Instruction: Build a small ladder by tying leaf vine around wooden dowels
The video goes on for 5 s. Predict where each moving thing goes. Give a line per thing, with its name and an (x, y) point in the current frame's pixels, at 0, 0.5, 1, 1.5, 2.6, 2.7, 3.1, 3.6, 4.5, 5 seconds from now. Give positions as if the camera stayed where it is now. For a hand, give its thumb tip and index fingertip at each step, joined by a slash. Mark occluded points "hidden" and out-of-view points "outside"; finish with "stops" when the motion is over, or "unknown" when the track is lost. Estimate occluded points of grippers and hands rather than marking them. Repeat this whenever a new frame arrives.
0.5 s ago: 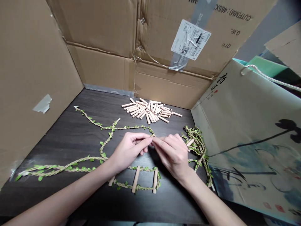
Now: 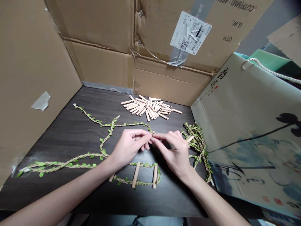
leafy vine strand: (144, 124) (144, 125) (138, 124) (148, 129) (147, 126) (148, 126) (145, 126) (145, 132) stops
left hand: (155, 135)/(154, 142) (155, 137)/(155, 142) (121, 120)/(114, 116) (146, 134)/(142, 136) (158, 141)/(150, 141) (157, 143)/(149, 139) (155, 141)/(153, 143) (143, 124)/(141, 129) (135, 127)/(140, 127) (136, 129)/(138, 132)
right hand: (153, 139)/(153, 137) (152, 139)/(155, 139) (152, 141)/(153, 141) (153, 139)/(154, 139) (155, 140)/(155, 141) (155, 140)/(155, 141) (154, 143)/(151, 144) (149, 147)/(149, 148) (151, 150)/(152, 151) (152, 152)/(152, 151)

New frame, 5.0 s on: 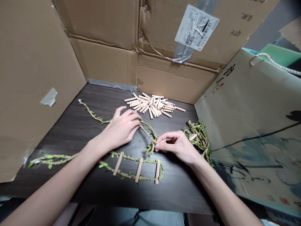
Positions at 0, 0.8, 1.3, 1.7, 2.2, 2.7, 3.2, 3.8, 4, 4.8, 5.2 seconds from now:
leafy vine strand: (148, 128) (144, 127) (141, 123) (142, 124) (142, 123) (143, 123) (143, 123) (143, 123) (143, 123) stops
left hand: (139, 126)/(141, 128) (119, 113)/(121, 114) (152, 139)/(154, 144) (151, 141)/(149, 146) (152, 141)/(148, 143) (150, 142)/(144, 145) (150, 143)/(153, 144) (147, 143)/(146, 148) (147, 144)/(144, 150) (149, 146)/(144, 153) (148, 145)/(147, 153)
right hand: (155, 148)/(155, 147) (153, 150)/(155, 150) (153, 149)/(155, 148) (154, 149)/(154, 147) (154, 146)/(150, 143) (151, 146)/(153, 151) (150, 145)/(151, 147) (151, 148)/(153, 153) (148, 150)/(152, 151) (147, 149)/(151, 155) (148, 147)/(150, 155)

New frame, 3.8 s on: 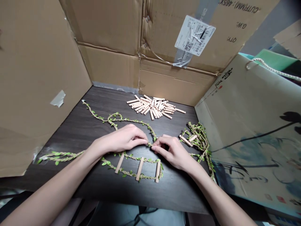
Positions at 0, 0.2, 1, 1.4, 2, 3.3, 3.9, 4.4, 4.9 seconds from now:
left hand: (148, 142)/(147, 148) (148, 143)/(146, 150) (150, 145)/(145, 152) (149, 144)/(148, 152) (147, 148)/(144, 153) (141, 152)/(139, 156) (142, 154)/(147, 157) stops
right hand: (151, 148)/(153, 152) (149, 149)/(153, 151) (148, 148)/(152, 155) (149, 146)/(151, 155) (152, 155)/(150, 143) (161, 157)/(157, 159) (157, 163)/(158, 159) (159, 162)/(158, 159) (165, 162)/(158, 159)

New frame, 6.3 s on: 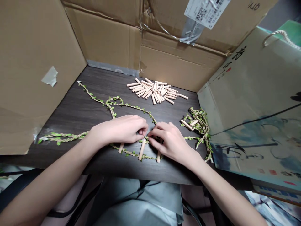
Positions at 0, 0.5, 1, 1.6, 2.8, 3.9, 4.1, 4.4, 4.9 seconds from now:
left hand: (144, 135)/(140, 138) (146, 131)/(142, 136) (150, 133)/(147, 143) (155, 134)/(147, 142) (153, 130)/(156, 131) (151, 132)/(151, 132) (152, 133)/(150, 133) (155, 134)/(151, 133) (150, 135)/(151, 138)
right hand: (149, 139)/(150, 139) (145, 136)/(148, 135) (151, 135)/(153, 134) (152, 133)/(154, 132) (153, 134)/(154, 132) (156, 132)/(157, 135) (156, 132)/(157, 136) (156, 132)/(156, 135) (159, 132)/(160, 129)

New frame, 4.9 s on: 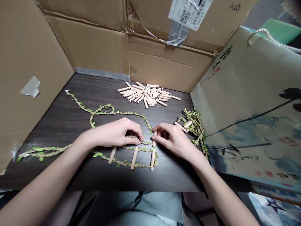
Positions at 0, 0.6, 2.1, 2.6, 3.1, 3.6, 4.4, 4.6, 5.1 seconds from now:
left hand: (142, 143)/(143, 145) (140, 144)/(140, 146) (134, 143)/(128, 144) (138, 143)/(134, 145) (139, 142)/(129, 144) (141, 131)/(141, 133) (141, 144)/(139, 145) (145, 150)/(148, 146) (154, 156)/(157, 155)
right hand: (151, 138)/(152, 135) (152, 139)/(153, 135) (142, 144)/(145, 147) (142, 144)/(145, 146) (143, 143)/(146, 146) (146, 139)/(148, 140) (152, 138)/(154, 135) stops

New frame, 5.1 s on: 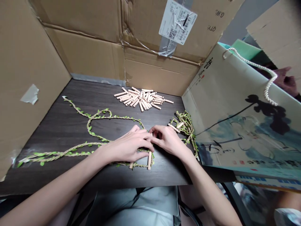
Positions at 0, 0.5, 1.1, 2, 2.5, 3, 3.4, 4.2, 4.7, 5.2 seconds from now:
leafy vine strand: (136, 120) (135, 116) (134, 116) (134, 116) (135, 116) (135, 116) (134, 117) (143, 128) (143, 129) (144, 130)
left hand: (150, 155)/(153, 154) (148, 148)/(151, 148) (130, 141)/(129, 143) (131, 142)/(128, 142) (134, 141)/(133, 143) (136, 142)/(133, 147) (135, 141)/(137, 144) (142, 128)/(145, 127) (142, 128)/(143, 129) (143, 129)/(141, 130)
right hand: (148, 138)/(149, 136) (147, 134)/(146, 133) (134, 144)/(136, 141) (136, 143)/(139, 141) (146, 134)/(149, 131) (146, 135)/(149, 133) (145, 133)/(149, 132) (146, 127)/(149, 129) (146, 131)/(150, 134) (146, 131)/(151, 133)

